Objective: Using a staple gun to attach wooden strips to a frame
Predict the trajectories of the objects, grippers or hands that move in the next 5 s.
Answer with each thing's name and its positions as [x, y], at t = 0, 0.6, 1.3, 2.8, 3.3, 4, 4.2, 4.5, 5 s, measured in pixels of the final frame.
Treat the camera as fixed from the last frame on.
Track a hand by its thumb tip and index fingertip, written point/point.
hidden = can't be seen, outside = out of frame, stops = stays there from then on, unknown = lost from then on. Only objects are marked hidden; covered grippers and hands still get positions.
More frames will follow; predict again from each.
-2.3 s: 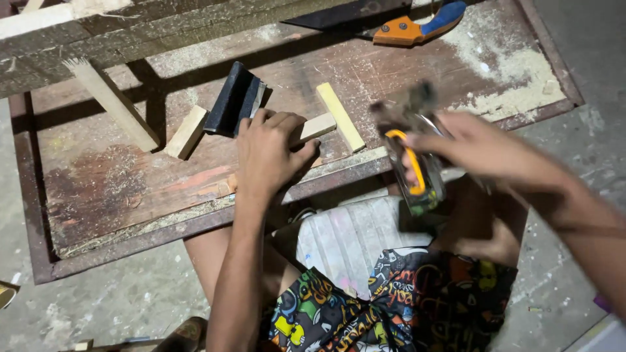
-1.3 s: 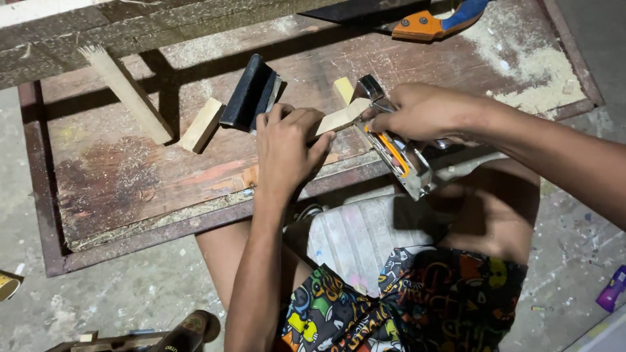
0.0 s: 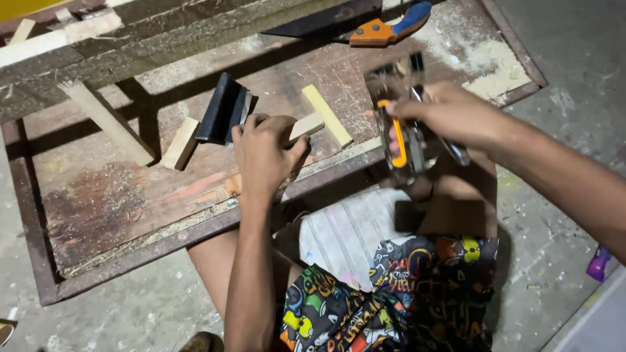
metal staple gun with orange trim: [403, 119] [389, 143] [363, 139] [365, 142] [397, 146] [358, 84] [353, 85] [345, 93] [346, 94]
yellowish wooden strip: [327, 115] [327, 115] [327, 115] [327, 115] [330, 117] [312, 101] stops
pale wooden strip: [298, 128] [299, 128] [303, 125] [302, 126] [314, 118] [302, 113] stops
left hand: [308, 142]/[297, 127] [305, 140]/[297, 126] [304, 139]/[296, 126] [307, 143]/[293, 113] [316, 137]/[323, 94] [312, 116]/[298, 85] [312, 115]/[298, 86] stops
right hand: [389, 111]/[397, 130] [363, 133]/[394, 153] [338, 135]/[370, 144] [349, 138]/[376, 149] [387, 140]/[408, 152] [358, 94]/[369, 84] [345, 97]/[375, 84] [341, 103]/[357, 94] [349, 107]/[358, 95]

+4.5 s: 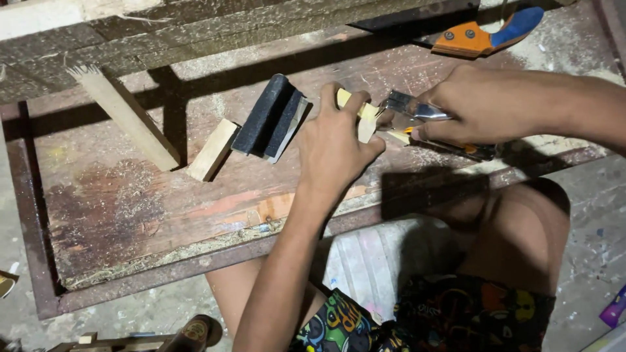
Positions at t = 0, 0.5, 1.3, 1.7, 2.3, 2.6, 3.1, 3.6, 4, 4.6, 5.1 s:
metal staple gun with orange trim: [425, 120] [424, 119] [420, 123] [417, 124] [411, 119] [438, 110] [425, 120] [417, 121] [411, 116] [448, 96] [420, 122]
pale wooden strip: [365, 133] [367, 134] [369, 134] [366, 141] [367, 144] [365, 146] [366, 145] stops
left hand: [378, 140]/[364, 98] [381, 140]/[359, 98] [381, 142]/[360, 98] [383, 155]/[363, 100] [391, 160]/[367, 98] [382, 161]/[364, 96] [380, 156]/[359, 96] [382, 154]/[366, 100] [382, 148]/[366, 100] stops
right hand: [420, 133]/[440, 123] [426, 138]/[437, 122] [427, 138]/[438, 127] [416, 145]/[444, 140] [393, 140]/[446, 144] [429, 128]/[471, 129] [419, 138]/[436, 126] [408, 142]/[447, 141] [398, 141]/[419, 151] [434, 110]/[482, 113] [419, 137]/[451, 130]

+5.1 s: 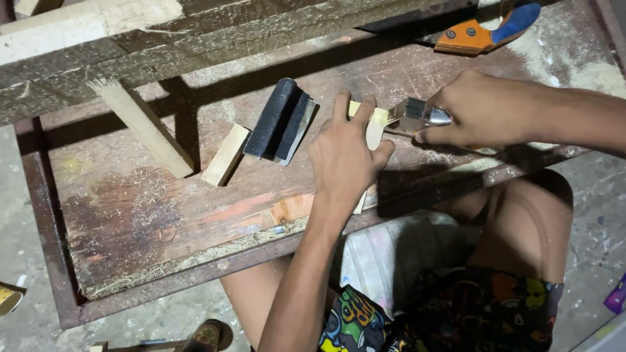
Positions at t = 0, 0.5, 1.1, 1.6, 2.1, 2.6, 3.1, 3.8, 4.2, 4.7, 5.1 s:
metal staple gun with orange trim: [425, 120] [421, 121] [446, 108] [431, 117] [413, 107] [411, 107] [404, 106] [447, 106] [425, 113] [417, 115] [410, 107]
yellowish wooden strip: [380, 115] [380, 116] [386, 119] [376, 112] [369, 110] [370, 111] [370, 112] [383, 114] [375, 112] stops
left hand: [389, 143]/[372, 102] [388, 146]/[378, 103] [388, 144]/[378, 104] [386, 154]/[360, 93] [393, 151]/[360, 97] [399, 152]/[359, 95] [400, 153]/[361, 96] [396, 149]/[359, 95] [395, 149]/[361, 96] [397, 151]/[360, 95] [397, 154]/[359, 96]
right hand: [425, 135]/[457, 127] [414, 142]/[438, 138] [429, 125]/[475, 125] [428, 135]/[454, 130] [412, 128]/[433, 115] [414, 131]/[445, 117] [402, 129]/[457, 120] [447, 119]/[481, 117] [430, 128]/[454, 123] [419, 134]/[453, 130] [393, 136]/[445, 137]

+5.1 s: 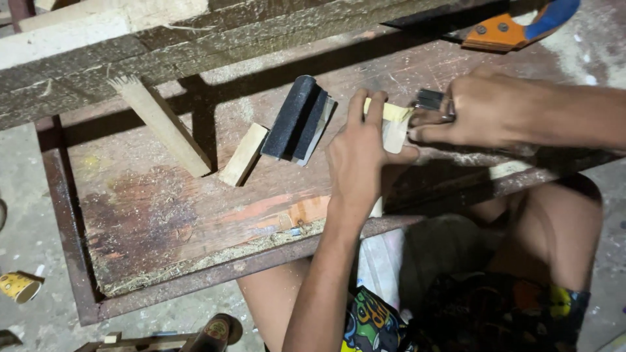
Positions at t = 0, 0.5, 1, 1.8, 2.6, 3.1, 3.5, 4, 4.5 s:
metal staple gun with orange trim: [435, 108] [491, 99] [460, 125] [458, 127] [558, 141] [549, 190] [543, 220] [537, 249] [502, 161]
yellowish wooden strip: [395, 113] [409, 119] [403, 114] [401, 113] [409, 115] [406, 116] [423, 91] [423, 135] [417, 131]
pale wooden strip: [392, 144] [394, 144] [392, 144] [393, 143] [394, 144] [388, 158] [408, 160] [396, 171] [395, 166]
left hand: [419, 156]/[381, 96] [414, 150]/[383, 97] [414, 149]/[383, 95] [418, 152]/[380, 95] [407, 152]/[386, 95] [397, 167]/[375, 153] [410, 158]/[416, 137] [406, 181]/[399, 145] [399, 177]/[390, 157]
right hand: [416, 138]/[472, 140] [472, 112]/[537, 113] [453, 144]/[486, 138] [441, 142]/[490, 141] outside unknown

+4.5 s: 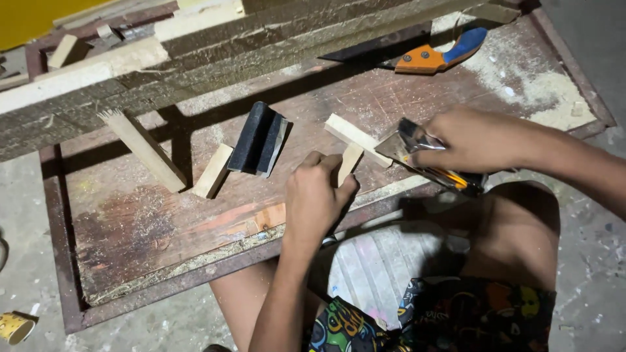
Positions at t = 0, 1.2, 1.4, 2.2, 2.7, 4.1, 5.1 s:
metal staple gun with orange trim: [428, 158] [395, 149] [393, 149] [374, 118] [374, 117] [378, 116] [371, 119]
yellowish wooden strip: [359, 140] [355, 135] [354, 135] [336, 121] stops
pale wooden strip: [345, 171] [344, 162] [343, 161] [341, 155] stops
left hand: [349, 180]/[341, 165] [362, 172]/[351, 134] [365, 172]/[350, 133] [354, 145]/[330, 126] stops
right hand: [418, 162]/[436, 170] [396, 164]/[421, 160] [400, 165]/[413, 156] [384, 133]/[388, 120] [387, 138]/[395, 121] [382, 134]/[399, 121] [360, 142]/[404, 127]

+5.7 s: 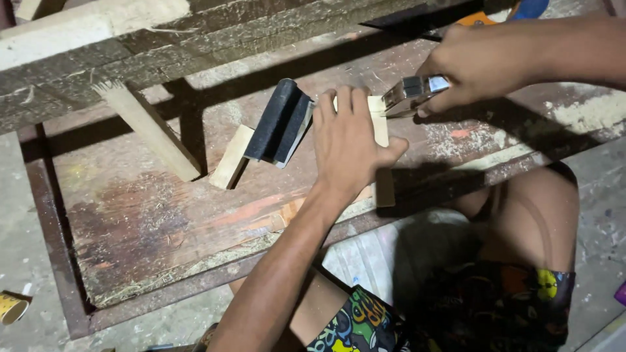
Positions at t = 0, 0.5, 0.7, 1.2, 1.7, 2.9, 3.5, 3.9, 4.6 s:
metal staple gun with orange trim: [417, 95] [410, 96] [410, 96] [410, 96] [437, 80] [402, 99] [421, 82] [405, 98] [407, 98]
pale wooden strip: [382, 143] [384, 143] [385, 141] [386, 143] [383, 142] [382, 157] [383, 151] stops
left hand: [406, 138]/[365, 103] [410, 143]/[365, 104] [413, 142]/[367, 104] [412, 143]/[368, 103] [418, 141]/[366, 96] [391, 142]/[361, 90] [406, 154]/[363, 93] [401, 158]/[363, 92] [405, 152]/[363, 91]
right hand: [430, 113]/[442, 95] [411, 124]/[457, 92] [412, 125]/[456, 95] [402, 122]/[462, 101] [428, 105]/[457, 92] [402, 117]/[450, 102] [422, 102]/[454, 89] [413, 117]/[438, 95] [416, 117]/[445, 94]

